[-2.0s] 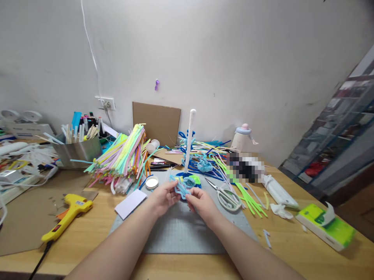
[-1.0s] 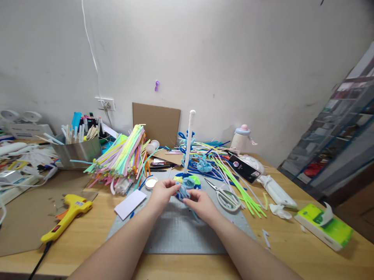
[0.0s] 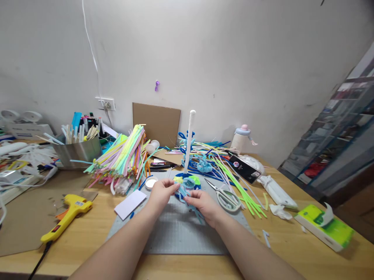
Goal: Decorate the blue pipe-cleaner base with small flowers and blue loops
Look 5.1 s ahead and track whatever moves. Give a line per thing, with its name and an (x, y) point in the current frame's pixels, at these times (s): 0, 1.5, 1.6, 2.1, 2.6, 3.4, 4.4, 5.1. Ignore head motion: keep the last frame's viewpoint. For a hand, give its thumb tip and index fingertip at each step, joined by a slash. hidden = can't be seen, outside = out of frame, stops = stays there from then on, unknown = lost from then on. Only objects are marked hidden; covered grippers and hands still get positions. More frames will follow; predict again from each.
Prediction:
light blue looped pipe-cleaner piece: (186, 195) (183, 192) (183, 192) (184, 187) (186, 198) (178, 184) (184, 198) (181, 210)
left hand: (182, 185)/(178, 187) (181, 185)/(181, 187) (181, 185)/(181, 188) (181, 183)/(180, 184) (185, 189)/(184, 188) (182, 185)/(181, 186) (189, 205)/(191, 199) (193, 200)/(190, 203)
right hand: (185, 198)/(183, 201) (186, 196)/(187, 200) (186, 195)/(187, 200) (189, 189)/(190, 194) (183, 196)/(185, 200) (186, 194)/(186, 201) (187, 201)/(188, 207) (227, 199)/(229, 201)

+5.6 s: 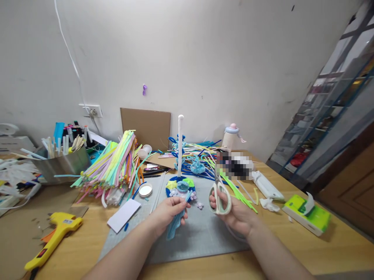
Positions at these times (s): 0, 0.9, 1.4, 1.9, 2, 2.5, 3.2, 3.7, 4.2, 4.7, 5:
light blue looped pipe-cleaner piece: (176, 220) (178, 225) (196, 206) (197, 208) (194, 209) (187, 186) (195, 193) (191, 191) (208, 162) (184, 168) (184, 167)
white-handled scissors: (220, 191) (210, 237) (228, 220) (230, 201) (226, 198) (223, 195) stops
left hand: (188, 201)/(190, 207) (195, 210)/(195, 216) (218, 198)/(213, 204) (212, 198)/(211, 196) (206, 198)/(204, 195) (181, 191)/(178, 190) (188, 201)/(184, 208) (187, 200)/(182, 207) (180, 195)/(181, 198) (182, 199)/(183, 203) (184, 203)/(186, 207)
right hand: (217, 191)/(213, 193) (204, 242)/(206, 244) (217, 219)/(223, 231) (228, 201)/(235, 207) (227, 197)/(230, 201) (192, 184)/(194, 188) (187, 195)/(189, 203) (186, 198)/(185, 200) (196, 169)/(196, 171) (183, 175)/(183, 175) (183, 176)/(183, 177)

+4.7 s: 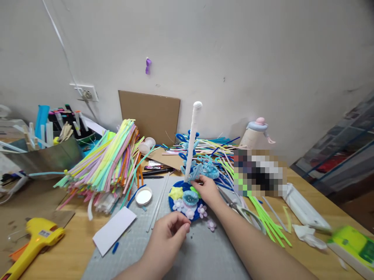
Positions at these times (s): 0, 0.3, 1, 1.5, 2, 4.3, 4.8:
light blue looped pipe-cleaner piece: (192, 172) (193, 171) (191, 172) (191, 173) (190, 174) (182, 177) (183, 177)
left hand: (190, 224)/(190, 228) (193, 231)/(194, 236) (175, 216)/(174, 202) (175, 218)/(171, 197) (177, 223)/(171, 197) (185, 188)/(183, 188) (185, 188)/(184, 188)

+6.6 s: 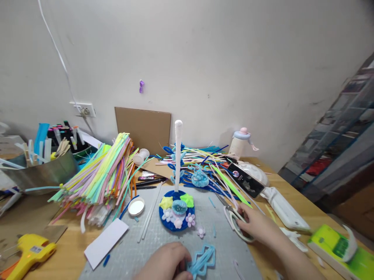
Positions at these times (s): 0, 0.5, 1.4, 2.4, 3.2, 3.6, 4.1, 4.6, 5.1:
bunch of pale pink pipe cleaners: (224, 188) (224, 188) (224, 188) (224, 188) (224, 188) (240, 176) (231, 181) (312, 166) (248, 203)
bunch of neon green pipe cleaners: (238, 194) (238, 194) (241, 197) (247, 210) stops
left hand: outside/(191, 268) outside/(192, 268) (190, 279)/(192, 270) (185, 260)/(194, 255) (189, 269)/(193, 257) (189, 271)/(193, 258) (189, 274)/(193, 261) (187, 277)/(193, 263) (185, 264)/(191, 254)
right hand: (240, 220)/(241, 217) (235, 216)/(242, 219) (243, 202)/(242, 201) (240, 203)/(237, 198) (231, 205)/(229, 198) (246, 198)/(242, 192) (235, 188)/(238, 190) (270, 173)/(265, 170) (228, 214)/(226, 210)

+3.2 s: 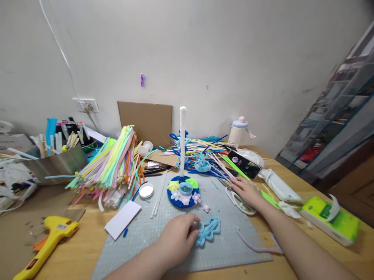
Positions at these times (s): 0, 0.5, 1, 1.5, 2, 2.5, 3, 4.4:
bunch of pale pink pipe cleaners: (226, 170) (239, 156) (231, 162) (298, 136) (247, 172) (253, 168) (234, 175) (219, 172)
left hand: (197, 233)/(200, 225) (198, 234)/(200, 225) (198, 235)/(201, 227) (197, 237)/(201, 228) (195, 228)/(199, 222) (198, 220)/(200, 214) (196, 208)/(199, 222) (195, 218)/(182, 199)
right hand: (232, 185)/(229, 180) (245, 176)/(241, 172) (235, 170)/(237, 171) (265, 150)/(261, 149) (230, 187)/(228, 186) (225, 188)/(225, 187) (202, 188)/(202, 187) (197, 193)/(196, 192)

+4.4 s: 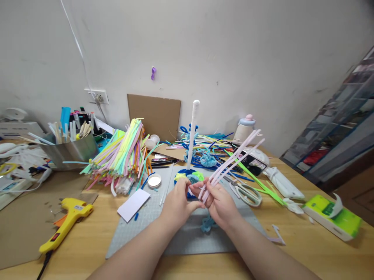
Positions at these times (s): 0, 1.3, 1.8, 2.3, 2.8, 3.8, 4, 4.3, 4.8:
bunch of pale pink pipe cleaners: (231, 163) (226, 167) (224, 166) (222, 167) (217, 171) (227, 157) (195, 167) (172, 183) (169, 193)
left hand: (204, 205)/(192, 188) (199, 197)/(202, 194) (200, 198)/(203, 193) (200, 197)/(204, 196) (203, 202)/(199, 184) (201, 196)/(201, 186) (202, 203)/(203, 208) (174, 174)/(177, 183) (150, 161)/(151, 165)
right hand: (207, 182)/(205, 181) (206, 183)/(205, 182) (205, 183)/(203, 181) (204, 183)/(200, 177) (203, 182)/(200, 179) (197, 194)/(191, 195) (186, 211)/(182, 222) (182, 233)/(184, 242) (190, 231)/(195, 241)

